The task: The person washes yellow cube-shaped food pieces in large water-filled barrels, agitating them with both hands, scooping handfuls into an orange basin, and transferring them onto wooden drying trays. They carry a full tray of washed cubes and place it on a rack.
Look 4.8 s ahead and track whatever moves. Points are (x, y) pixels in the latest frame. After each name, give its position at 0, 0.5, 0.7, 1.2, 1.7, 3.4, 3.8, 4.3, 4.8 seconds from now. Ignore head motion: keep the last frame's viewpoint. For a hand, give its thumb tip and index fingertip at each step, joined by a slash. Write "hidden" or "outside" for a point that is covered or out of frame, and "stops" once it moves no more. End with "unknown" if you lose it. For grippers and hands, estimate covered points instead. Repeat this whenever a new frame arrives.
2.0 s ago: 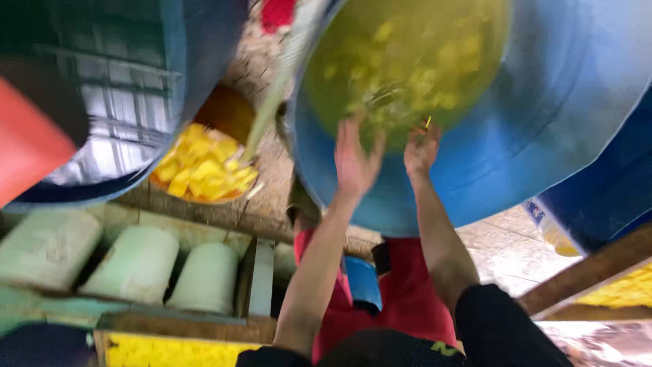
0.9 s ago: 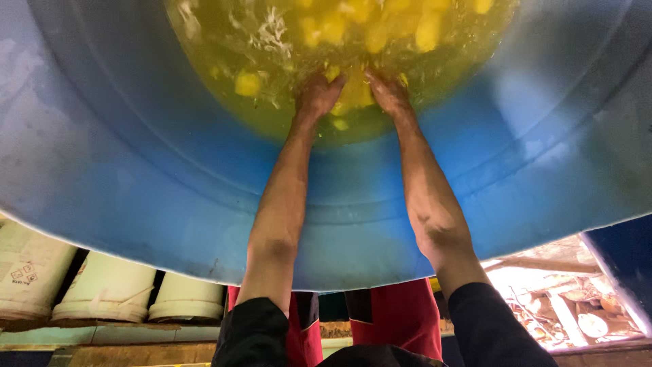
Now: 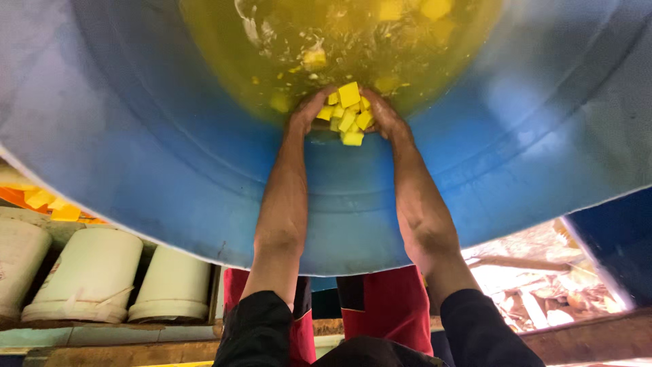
handful of yellow cubes: (346, 112) (351, 98) (359, 115) (96, 214) (57, 198) hidden hidden hidden hidden
handful of yellow cubes: hidden hidden hidden hidden hidden hidden outside (344, 34) (357, 55)
left hand: (339, 82)/(337, 85) (358, 75)/(362, 77) (361, 98)/(365, 83) (134, 199)/(136, 178) (109, 172)/(90, 172) outside outside (334, 11)/(326, 17) (353, 23)/(348, 26)
right hand: (361, 88)/(353, 94) (381, 78)/(372, 75) (381, 96)/(382, 75) (103, 201)/(102, 164) (77, 184)/(37, 151) outside outside (355, 21)/(353, 19) (361, 22)/(361, 25)

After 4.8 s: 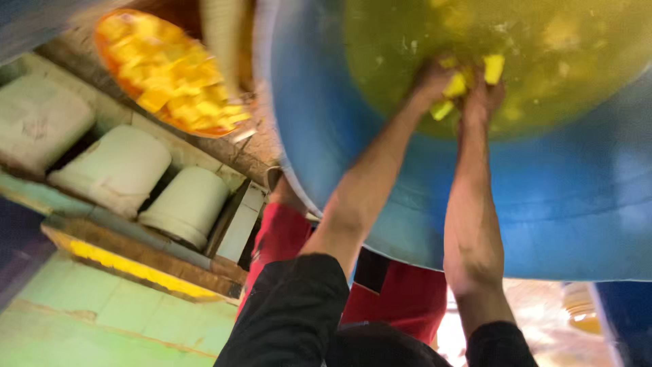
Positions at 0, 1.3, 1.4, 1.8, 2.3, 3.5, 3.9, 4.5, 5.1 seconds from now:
pale green water hose: (222, 46) outside outside outside hidden hidden hidden hidden hidden
handful of yellow cubes: hidden hidden hidden hidden hidden hidden hidden (450, 125) (431, 136)
left hand: (477, 58)/(468, 57) (182, 90)/(173, 81) (172, 91)/(165, 78) (211, 137)/(191, 108) outside unknown
right hand: (480, 59)/(475, 60) (258, 83)/(245, 47) (288, 74)/(279, 48) (335, 211)/(332, 182) unknown

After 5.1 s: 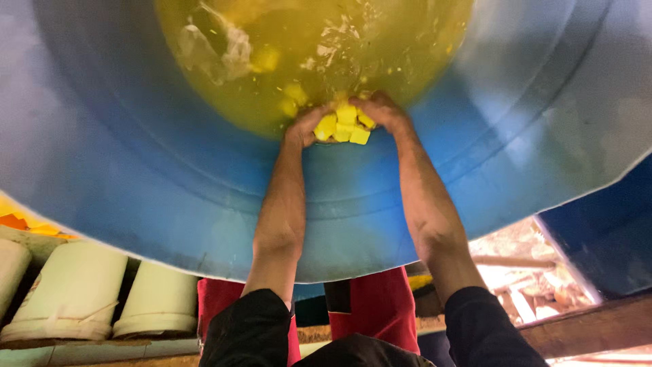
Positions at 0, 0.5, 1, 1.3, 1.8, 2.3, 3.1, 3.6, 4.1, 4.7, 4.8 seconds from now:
handful of yellow cubes: (344, 123) (346, 112) (150, 202) (131, 177) (96, 180) hidden hidden hidden hidden hidden hidden
handful of yellow cubes: hidden hidden hidden hidden hidden hidden hidden (262, 84) (266, 109) (318, 119) (334, 126)
left hand: (341, 95)/(352, 102) (334, 93)/(349, 92) (106, 215)/(136, 192) (119, 186)/(123, 173) (81, 201)/(50, 199) (317, 187)/(308, 166) (258, 11)/(251, 7) (255, 46)/(238, 40) (273, 82)/(258, 87) (312, 92)/(316, 101) (314, 102)/(322, 108)
right hand: (348, 101)/(353, 101) (342, 106)/(346, 83) (105, 200)/(108, 177) (73, 168)/(58, 150) (64, 215)/(34, 199) (353, 124)/(360, 105) (274, 26)/outside (263, 57)/(270, 59) (284, 86)/(282, 84) (328, 99)/(324, 101) (336, 109)/(333, 107)

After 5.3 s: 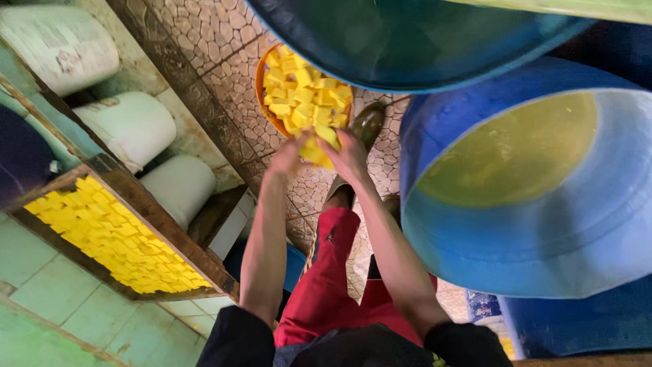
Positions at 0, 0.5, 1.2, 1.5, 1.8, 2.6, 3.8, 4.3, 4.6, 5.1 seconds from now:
handful of yellow cubes: (319, 146) (304, 114) (310, 112) hidden hidden hidden hidden hidden hidden hidden
small handful of yellow cubes: hidden hidden hidden hidden hidden hidden hidden (389, 188) (396, 195) (348, 191)
small handful of yellow cubes: hidden hidden hidden hidden hidden hidden hidden (412, 194) (418, 198) (434, 216)
left hand: (311, 129)/(312, 128) (295, 113)/(289, 115) (267, 72)/(264, 44) (272, 81)/(258, 64) (301, 113)/(315, 95) (419, 208)/(423, 196) (418, 177)/(416, 167) (415, 181)/(408, 177) (416, 194)/(414, 189) (357, 187)/(363, 175)
right hand: (319, 139)/(326, 130) (301, 101)/(310, 75) (457, 179)/(458, 170) (437, 174)/(438, 170) (437, 165)/(436, 161) (437, 181)/(444, 177) (411, 184)/(418, 183) (407, 187)/(409, 179) (412, 192)/(425, 183) (437, 222)/(440, 206)

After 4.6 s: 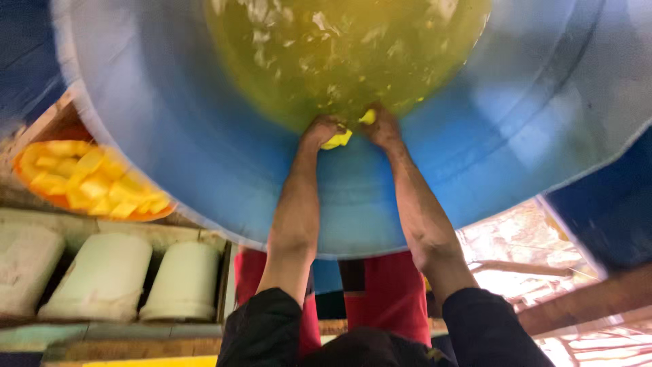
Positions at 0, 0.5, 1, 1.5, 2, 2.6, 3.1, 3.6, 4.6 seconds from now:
light blue cut-open plastic barrel: (351, 87) (351, 87) (351, 87) (411, 85) (352, 100) (348, 197) (330, 292) (360, 287) (358, 340)
small handful of yellow cubes: (336, 139) (203, 228) hidden hidden hidden hidden hidden hidden hidden
small handful of yellow cubes: (369, 117) (294, 190) hidden hidden hidden hidden hidden hidden hidden
left hand: (354, 120)/(354, 114) (202, 219)/(205, 197) (139, 186)/(119, 179) (261, 154)/(250, 154) (213, 168)/(211, 171) (142, 157)/(158, 161) (137, 200)/(141, 196) (255, 244)/(244, 233) (236, 301)/(234, 295)
right hand: (357, 117)/(363, 95) (302, 196)/(291, 172) (191, 233)/(191, 209) (283, 209)/(280, 188) (274, 253)/(275, 228) (274, 322)/(287, 310) (317, 338)/(322, 324) (394, 254)/(392, 246) (408, 273)/(400, 276)

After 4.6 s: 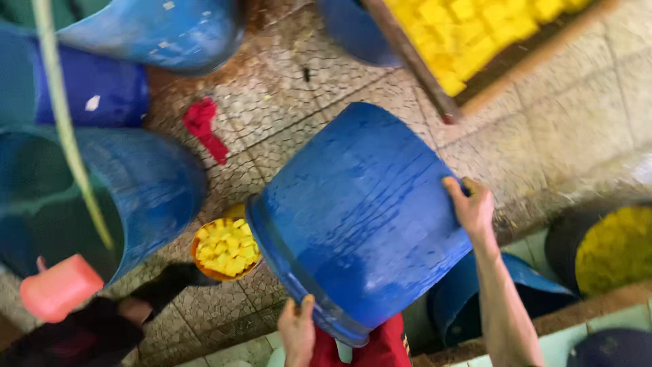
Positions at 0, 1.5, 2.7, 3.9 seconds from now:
light blue cut-open plastic barrel: (359, 219) (207, 74) (225, 94) (255, 96)
left hand: (308, 296)/(310, 296) (129, 182)/(94, 178) (115, 134)/(114, 115) (345, 117)/(342, 104)
right hand: (446, 178)/(460, 194) (254, 112)/(263, 107) (287, 178)/(299, 176) (448, 129)/(461, 135)

